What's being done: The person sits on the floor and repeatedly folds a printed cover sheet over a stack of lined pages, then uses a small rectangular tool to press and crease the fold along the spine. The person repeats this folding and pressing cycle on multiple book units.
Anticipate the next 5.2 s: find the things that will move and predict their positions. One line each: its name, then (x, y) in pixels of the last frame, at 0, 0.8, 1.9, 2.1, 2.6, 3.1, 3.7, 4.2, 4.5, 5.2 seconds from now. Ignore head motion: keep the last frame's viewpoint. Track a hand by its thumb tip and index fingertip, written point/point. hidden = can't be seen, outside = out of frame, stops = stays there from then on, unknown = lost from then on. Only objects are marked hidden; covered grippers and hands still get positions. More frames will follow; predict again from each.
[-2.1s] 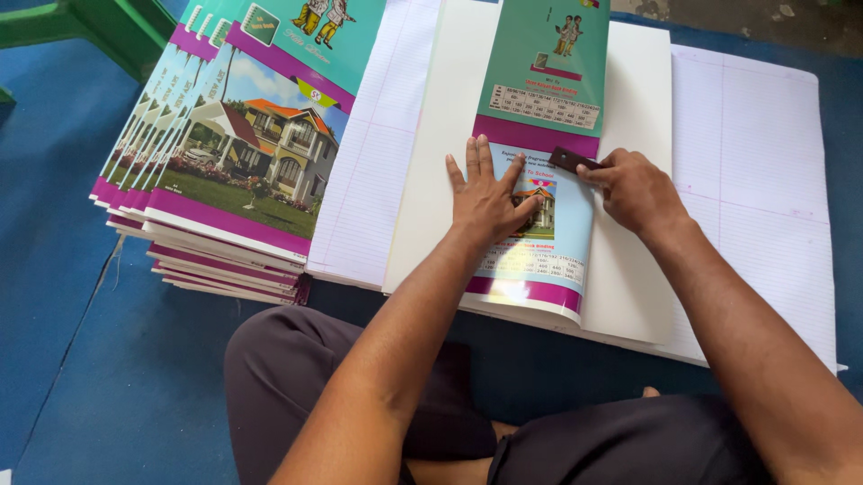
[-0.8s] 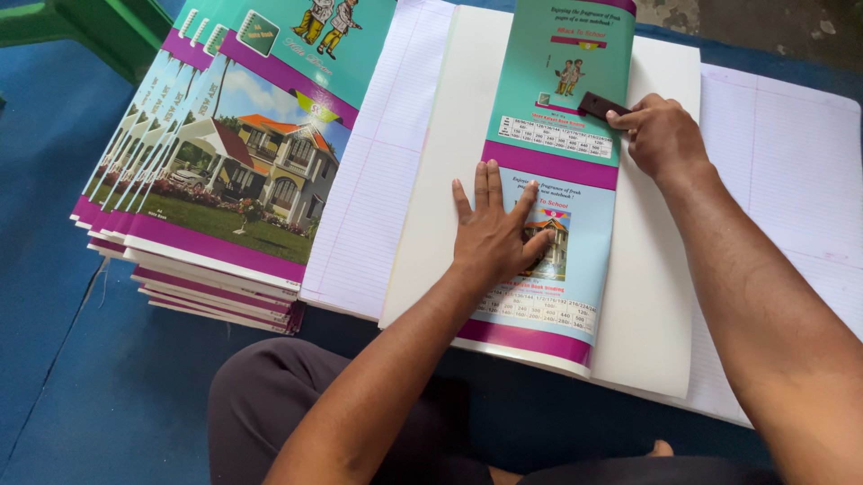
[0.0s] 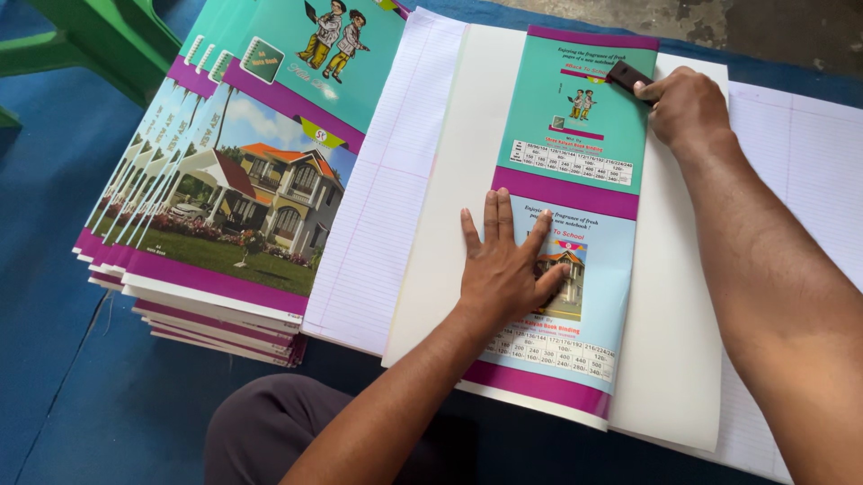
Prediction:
dark rectangular creasing tool: (631, 81) (643, 50) (622, 164) (620, 185) (612, 249) (606, 314) (593, 368) (584, 417) (584, 430) (605, 450)
left hand: (567, 267)/(545, 209) (566, 269)/(543, 209) (564, 267)/(545, 209) (562, 258)/(546, 207) (560, 253)/(545, 206) (556, 245)/(542, 200) stops
right hand: (641, 97)/(638, 95) (663, 76)/(649, 47) (649, 177)/(630, 149) (637, 202)/(625, 173) (641, 256)/(612, 224) (647, 309)/(606, 280) (636, 357)/(603, 329) (626, 408)/(596, 373) (630, 419)/(597, 384) (639, 420)/(607, 394)

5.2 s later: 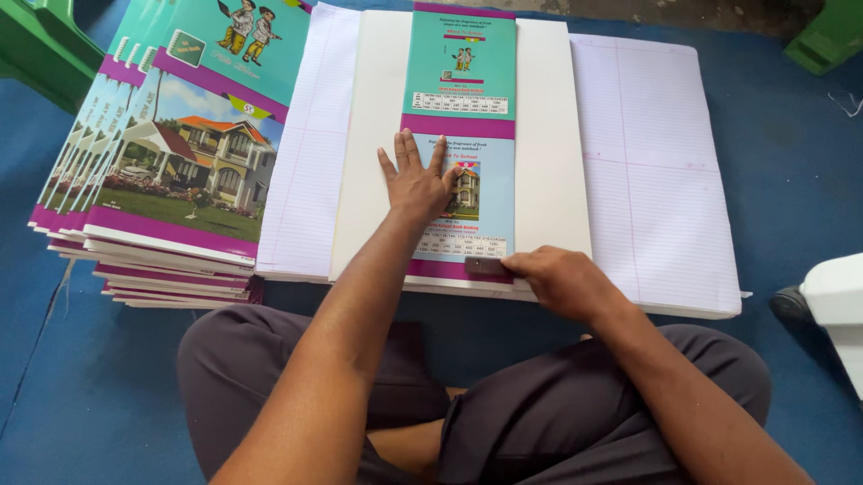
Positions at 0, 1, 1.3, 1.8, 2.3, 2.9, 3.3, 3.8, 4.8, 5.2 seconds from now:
dark rectangular creasing tool: (489, 267) (635, 197) stops
folded notebook with teal and purple cover: (460, 133) (457, 134) (458, 133) (452, 136) (447, 129) (418, 67) (360, 116) (263, 119) (208, 110) (208, 110)
left hand: (458, 165)/(442, 135) (513, 202)/(480, 154) (508, 202)/(480, 149) (502, 208)/(480, 156) (491, 175)/(491, 178) (412, 119)/(428, 60) (338, 101)/(323, 52) (220, 95)/(214, 44) (198, 114)/(188, 84) (356, 168)/(329, 150)
right hand: (530, 271)/(505, 259) (627, 220)/(641, 199) (588, 206)/(608, 190) (569, 218)/(585, 207) stops

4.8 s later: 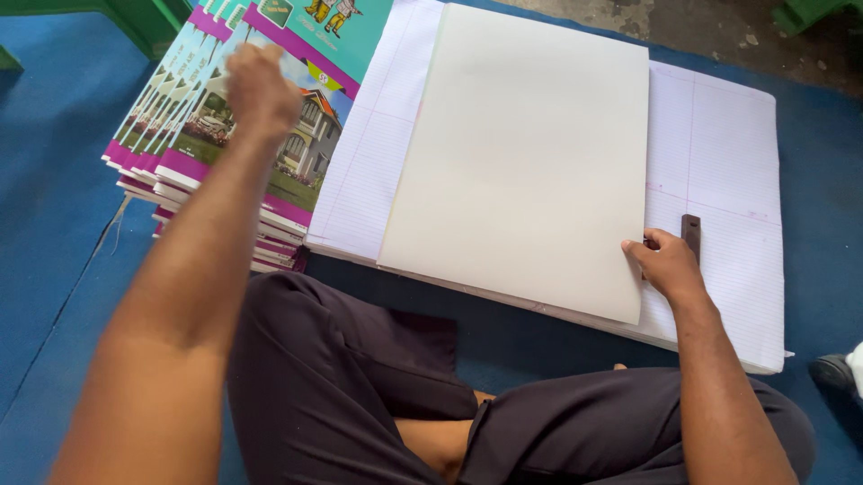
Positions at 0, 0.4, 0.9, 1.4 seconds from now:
left hand: (280, 77)/(277, 47) (419, 157)/(394, 134) (448, 186)/(404, 152) (443, 177)/(408, 159)
right hand: (624, 243)/(632, 242) (625, 242)/(633, 240) (623, 239)/(635, 236) (645, 221)/(653, 207)

